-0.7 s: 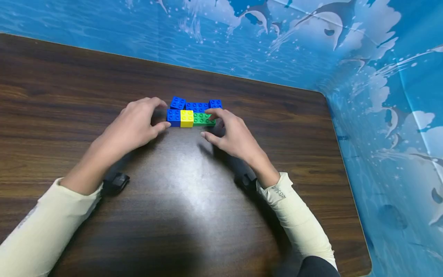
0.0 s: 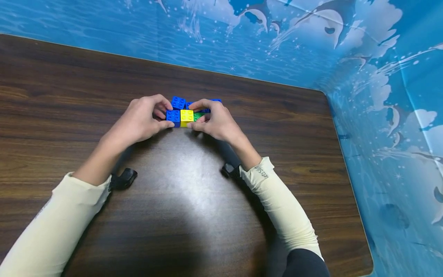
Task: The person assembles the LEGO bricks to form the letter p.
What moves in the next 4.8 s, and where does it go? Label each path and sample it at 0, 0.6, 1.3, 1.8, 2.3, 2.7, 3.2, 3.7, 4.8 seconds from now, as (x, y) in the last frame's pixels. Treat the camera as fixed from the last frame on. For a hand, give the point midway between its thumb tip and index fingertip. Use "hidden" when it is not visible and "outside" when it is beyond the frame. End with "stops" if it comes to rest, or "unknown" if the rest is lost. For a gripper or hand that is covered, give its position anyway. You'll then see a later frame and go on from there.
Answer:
blue square brick: (174, 118) (173, 118) (172, 119) (174, 124) (174, 124) (175, 125) (175, 125) (175, 125) (171, 127)
yellow square brick: (187, 118) (187, 116) (183, 109) (175, 110) (172, 111) (172, 112) stops
right hand: (184, 118) (185, 115) (181, 108) (173, 110) (171, 111) (169, 111) (169, 111) (168, 111) (203, 117)

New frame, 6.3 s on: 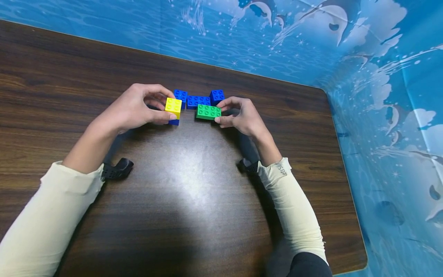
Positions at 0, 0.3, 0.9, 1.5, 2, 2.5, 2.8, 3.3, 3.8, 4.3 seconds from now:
long green brick: (208, 112) (209, 108) (203, 97) (189, 98) (181, 100) stops
right hand: (212, 114) (213, 110) (207, 100) (194, 99) (186, 102) (185, 103) (184, 105) (182, 104) (193, 102) (214, 94)

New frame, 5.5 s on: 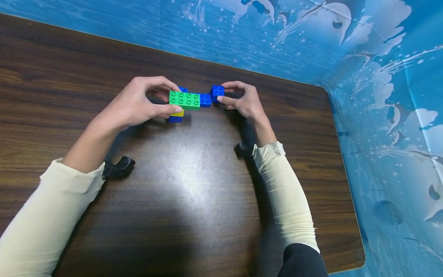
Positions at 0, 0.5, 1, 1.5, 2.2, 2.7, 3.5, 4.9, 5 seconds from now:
blue square brick: (176, 120) (177, 120) (176, 121) (177, 121) (177, 121) (178, 121) (177, 121) (177, 127) (176, 130)
yellow square brick: (177, 114) (177, 115) (178, 115) (178, 115) (178, 115) (179, 115) (179, 116) (179, 121) (179, 124)
long green brick: (185, 101) (185, 101) (185, 101) (186, 101) (186, 104) (188, 108) (188, 109) (189, 111) (190, 114)
blue square brick: (218, 93) (220, 90) (217, 84) (203, 82) (185, 87) (181, 95) (182, 96) (179, 103) (180, 106)
left hand: (176, 101) (176, 102) (176, 103) (176, 104) (176, 105) (176, 106) (177, 106) (175, 115) (175, 117)
right hand: (215, 92) (217, 88) (214, 82) (202, 79) (184, 84) (178, 91) (179, 95) (200, 83) (198, 84)

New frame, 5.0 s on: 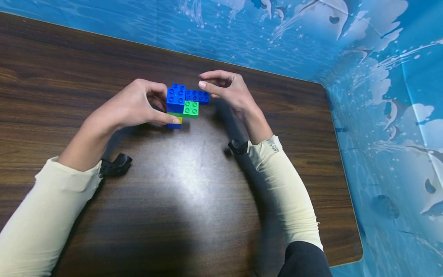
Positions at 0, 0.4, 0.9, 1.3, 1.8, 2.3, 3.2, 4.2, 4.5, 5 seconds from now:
blue square brick: (177, 86) (177, 86) (178, 88) (180, 85) (194, 77) (206, 82) (204, 96) (203, 104) stops
left hand: (172, 114) (173, 114) (174, 113) (175, 112) (173, 115) (170, 106) (176, 104) (176, 106) stops
right hand: (195, 81) (184, 85) (176, 91) (178, 86) (193, 75) (205, 80) (203, 94) (200, 103) stops

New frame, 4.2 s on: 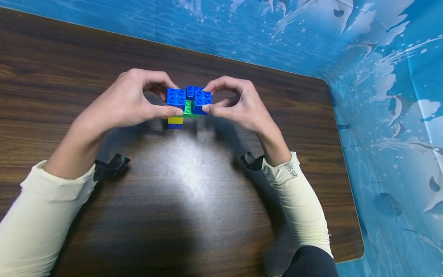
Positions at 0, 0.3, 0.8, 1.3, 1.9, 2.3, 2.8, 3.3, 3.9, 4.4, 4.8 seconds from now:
long blue brick: (195, 91) (195, 91) (195, 91) (195, 91) (195, 91) (195, 91) (195, 91) (194, 91) (205, 82) (207, 76) (197, 76)
right hand: (200, 100) (199, 100) (200, 101) (204, 93) (210, 86) (207, 87) (201, 92) (202, 96) (211, 85) (216, 80) (212, 81)

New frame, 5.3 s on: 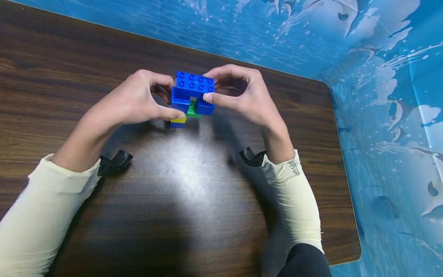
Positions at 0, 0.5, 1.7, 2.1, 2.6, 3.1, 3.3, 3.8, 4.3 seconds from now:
yellow square brick: (179, 120) (179, 120) (178, 120) (178, 120) (179, 121) (180, 120) (181, 119) (183, 110) (186, 109)
long green brick: (192, 112) (192, 113) (191, 113) (191, 113) (191, 113) (192, 113) (192, 110) (196, 98) (197, 97)
blue square brick: (180, 102) (180, 107) (180, 107) (180, 108) (179, 108) (180, 107) (179, 101) (186, 81) (189, 83)
blue square brick: (206, 107) (206, 106) (208, 104) (208, 104) (207, 105) (208, 105) (207, 100) (213, 86) (210, 87)
long blue brick: (195, 85) (190, 91) (191, 92) (190, 92) (190, 93) (192, 92) (190, 85) (200, 66) (199, 71)
left hand: (177, 107) (178, 106) (179, 106) (178, 106) (178, 107) (179, 106) (179, 102) (177, 83) (182, 83)
right hand: (201, 87) (195, 93) (190, 94) (190, 94) (200, 95) (205, 102) (205, 96) (212, 78) (209, 81)

